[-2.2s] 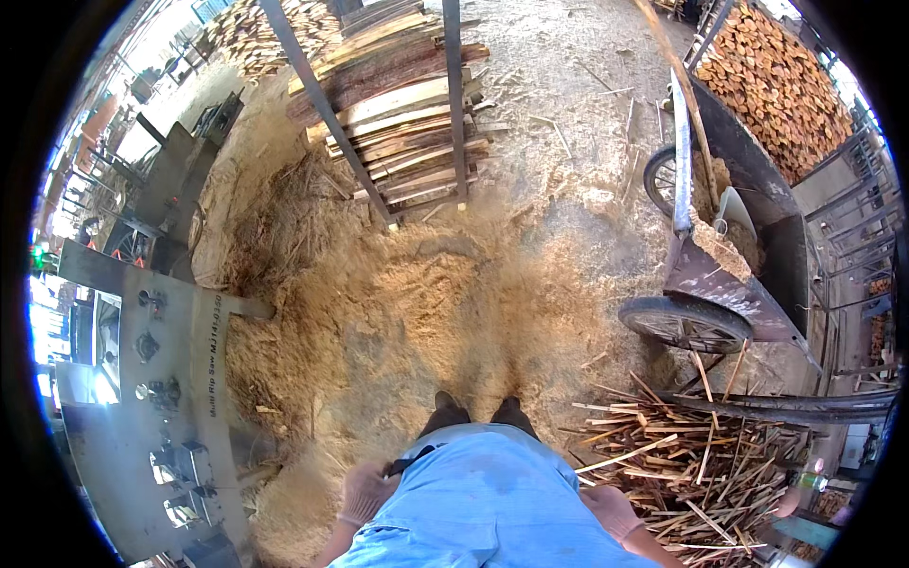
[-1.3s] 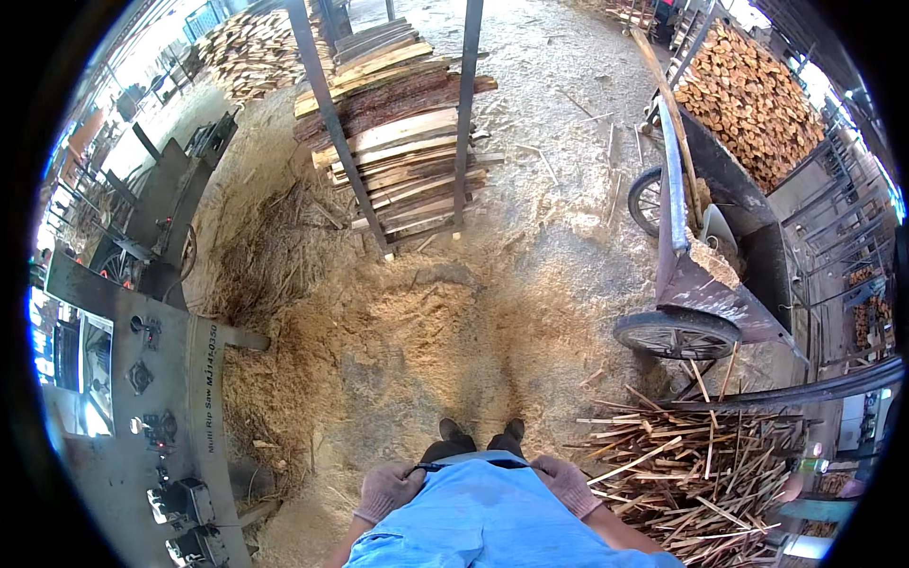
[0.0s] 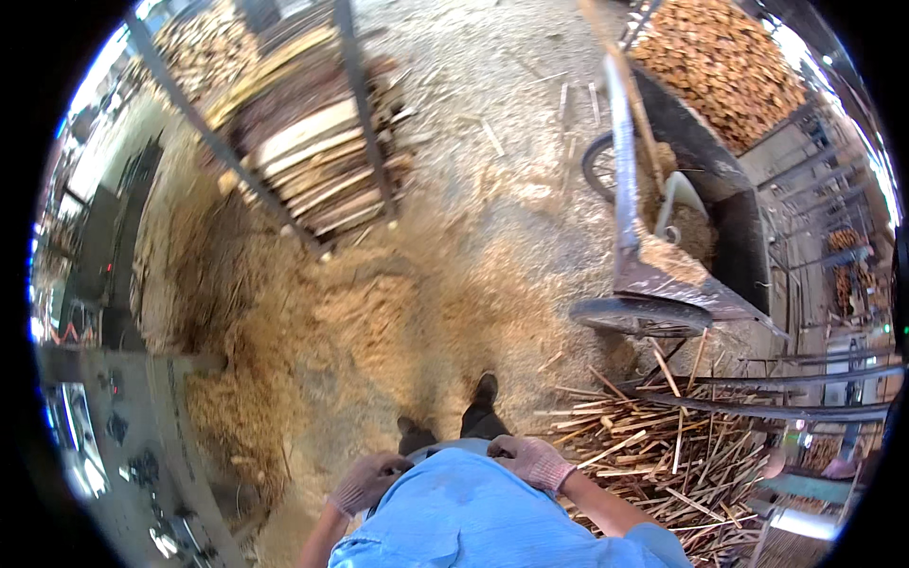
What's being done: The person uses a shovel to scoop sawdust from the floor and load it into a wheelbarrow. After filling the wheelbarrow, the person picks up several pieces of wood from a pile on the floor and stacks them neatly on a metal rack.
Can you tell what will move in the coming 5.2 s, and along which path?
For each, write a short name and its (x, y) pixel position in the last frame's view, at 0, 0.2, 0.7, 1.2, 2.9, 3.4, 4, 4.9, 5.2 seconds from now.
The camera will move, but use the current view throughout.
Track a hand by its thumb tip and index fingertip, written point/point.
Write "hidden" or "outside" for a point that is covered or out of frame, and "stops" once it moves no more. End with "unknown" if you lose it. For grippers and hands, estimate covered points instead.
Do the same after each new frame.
white scoop shovel with wooden handle: (652, 149) (652, 149) (652, 149) (652, 149) (588, 195) (546, 263) (413, 334) (407, 499) (432, 502)
left hand: (404, 483)/(408, 475) (425, 459)/(424, 452) (427, 382)/(429, 382) (377, 338)/(381, 336) (502, 141)/(501, 125) (404, 458)/(391, 462) outside outside outside
right hand: (484, 464)/(486, 457) (500, 443)/(498, 437) (517, 380)/(514, 374) (619, 165)/(630, 156) (649, 215)/(655, 208) (557, 290)/(568, 280) (410, 454)/(409, 451) (417, 561)/(423, 558) (453, 564)/(454, 561)

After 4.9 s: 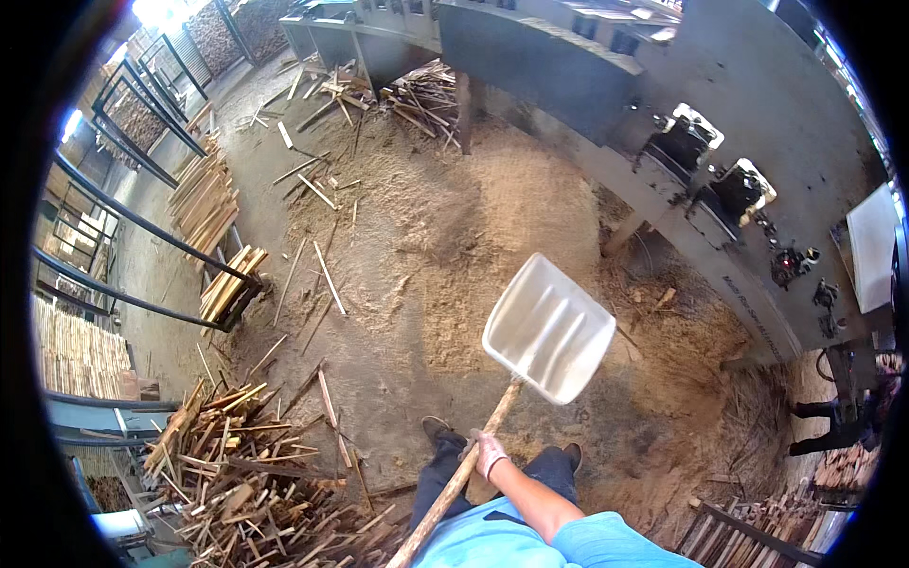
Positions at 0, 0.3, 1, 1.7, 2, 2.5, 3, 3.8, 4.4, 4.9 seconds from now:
white scoop shovel with wooden handle: (503, 406) (467, 403) (483, 294) (499, 289) (477, 308) (461, 390) (593, 543) outside outside (455, 418)
left hand: outside (354, 524)/(353, 527) (362, 422)/(359, 420) (373, 416)/(369, 410) (318, 430)/(315, 428) (307, 366)/(308, 361) (390, 431)/(401, 421) outside (382, 474)/(393, 466) (228, 440)/(224, 433)
right hand: (475, 428)/(474, 437) (431, 435)/(434, 440) (449, 286)/(451, 294) (458, 282)/(458, 291) (433, 303)/(433, 309) (408, 377)/(406, 385) (557, 524)/(551, 530) outside outside (405, 415)/(400, 421)

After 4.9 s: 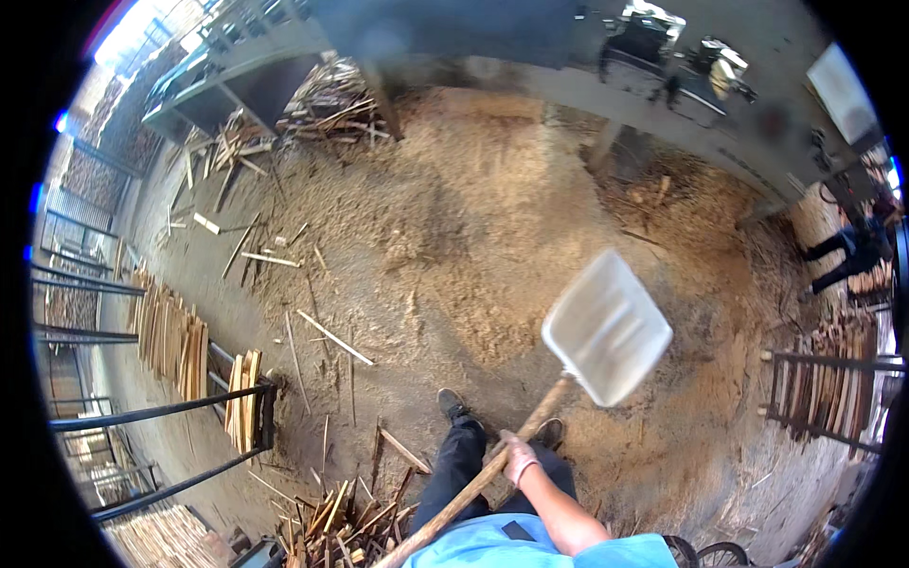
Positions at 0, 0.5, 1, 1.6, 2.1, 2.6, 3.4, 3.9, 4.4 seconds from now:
white scoop shovel with wooden handle: (548, 403) (430, 402) (474, 284) (474, 263) (481, 301) (596, 409) outside outside (784, 517)
left hand: outside/(361, 566) (385, 527)/(376, 524) (426, 477)/(421, 474) (447, 441)/(442, 437) (389, 516)/(381, 521) (447, 460)/(433, 456) (747, 532)/(756, 527) (694, 543)/(704, 541) (591, 516)/(598, 504)
right hand: (504, 431)/(502, 439) (401, 449)/(406, 455) (451, 323)/(457, 328) (463, 274)/(467, 281) (445, 357)/(449, 363) (519, 430)/(521, 437) (777, 546)/(773, 546) outside (766, 522)/(766, 510)

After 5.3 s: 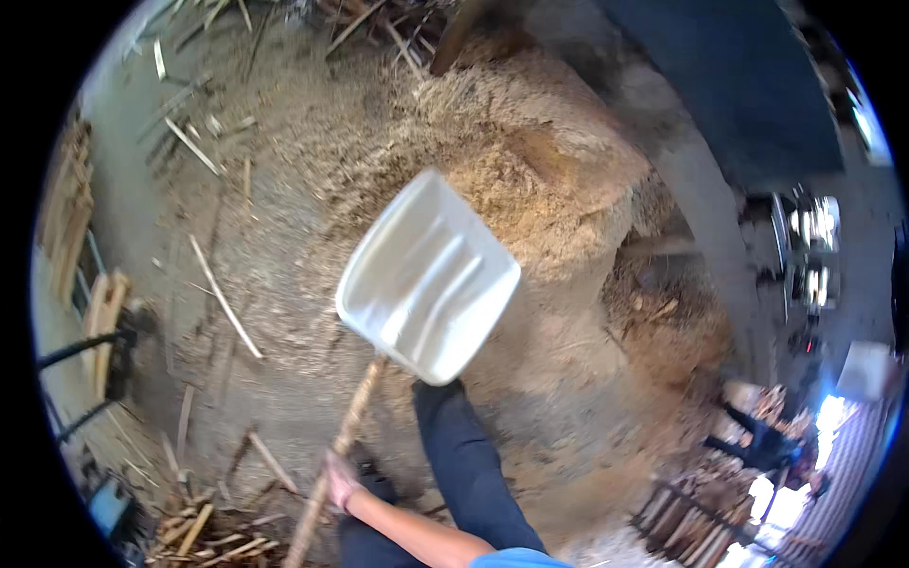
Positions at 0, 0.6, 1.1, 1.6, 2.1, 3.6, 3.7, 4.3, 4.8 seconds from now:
white scoop shovel with wooden handle: (365, 390) (507, 212) (449, 279) (408, 402) (495, 527) outside outside (520, 549) (418, 420)
left hand: outside (355, 419)/(351, 412) (303, 540)/(294, 534) outside outside/(198, 562) outside outside outside outside
right hand: (321, 445)/(319, 452) (489, 194)/(489, 202) (398, 320)/(398, 326) (337, 443)/(335, 449) (423, 525)/(419, 531) outside outside outside (362, 518)/(364, 523)

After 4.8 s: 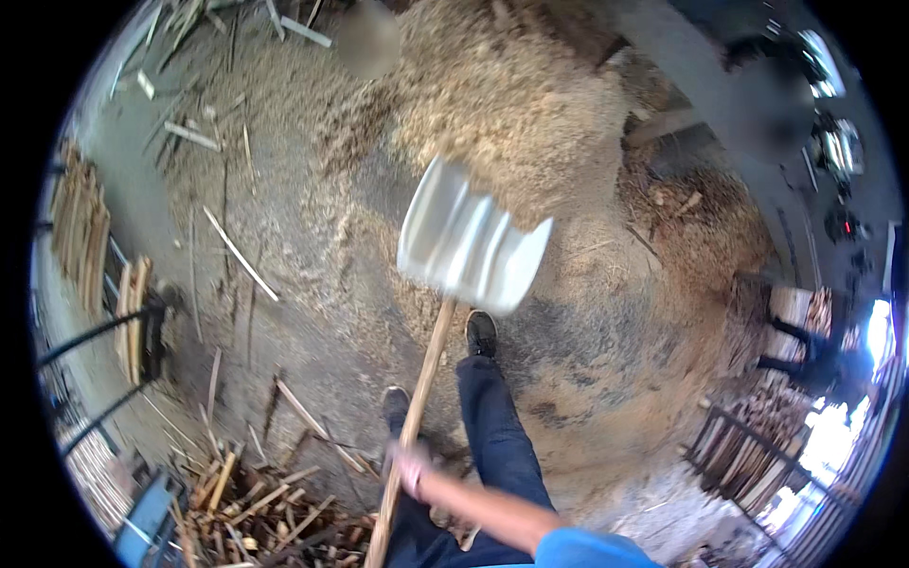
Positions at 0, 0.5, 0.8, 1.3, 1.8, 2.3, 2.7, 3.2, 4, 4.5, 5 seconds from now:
white scoop shovel with wooden handle: (440, 331) (489, 244) (512, 228) (487, 254) (556, 399) (634, 548) outside outside outside (401, 362) (390, 189)
left hand: outside (385, 484)/(378, 477) (403, 470)/(395, 463) (366, 486)/(356, 483) (307, 564)/(294, 546) outside/(409, 567) outside outside outside/(472, 562) outside (299, 453)/(289, 440)
right hand: (384, 445)/(386, 453) (445, 294)/(443, 303) (460, 281)/(458, 290) (446, 297)/(446, 305) (463, 440)/(462, 446) (574, 531)/(567, 534) outside outside (656, 549)/(642, 552) (361, 422)/(361, 425) (351, 258)/(356, 267)

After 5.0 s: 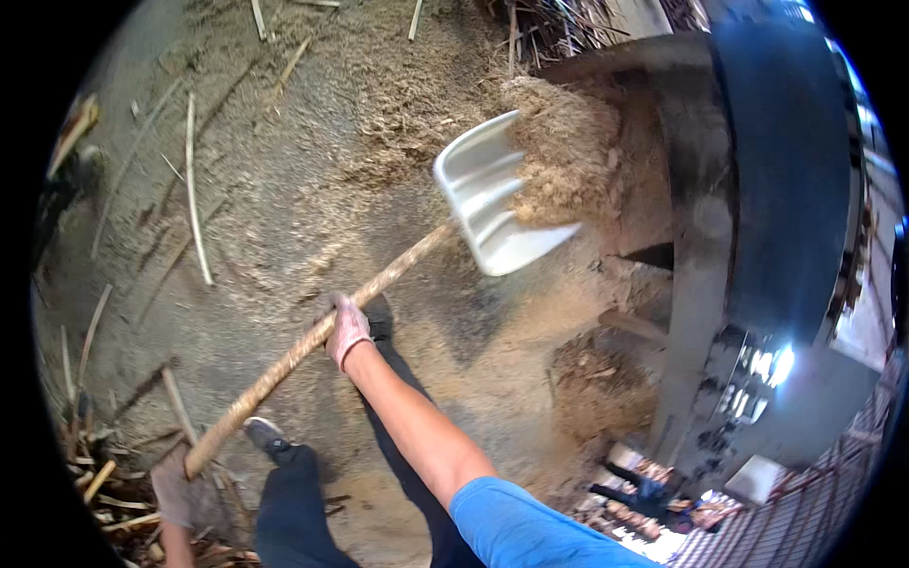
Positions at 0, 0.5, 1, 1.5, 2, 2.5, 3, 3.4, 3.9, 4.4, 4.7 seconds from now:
white scoop shovel with wooden handle: (415, 256) (507, 252) (623, 159) (513, 253) (635, 199) (555, 245) (412, 320) (353, 368) (418, 301) (444, 274) (446, 292)
left hand: (195, 484)/(185, 465) (285, 497)/(273, 482) (403, 295)/(402, 273) (231, 461)/(230, 439) (420, 310)/(420, 289) (308, 422)/(303, 403) (207, 559)/(194, 547) outside (217, 467)/(213, 457) (217, 417)/(217, 410) (210, 435)/(210, 425)
right hand: (330, 295)/(327, 305) (438, 285)/(433, 297) (589, 155)/(579, 165) (431, 279)/(429, 287) (606, 194)/(601, 202) (495, 259)/(493, 269) (321, 381)/(320, 389) (278, 445)/(271, 450) (352, 332)/(342, 336) (376, 293)/(360, 298) (375, 311)/(368, 314)

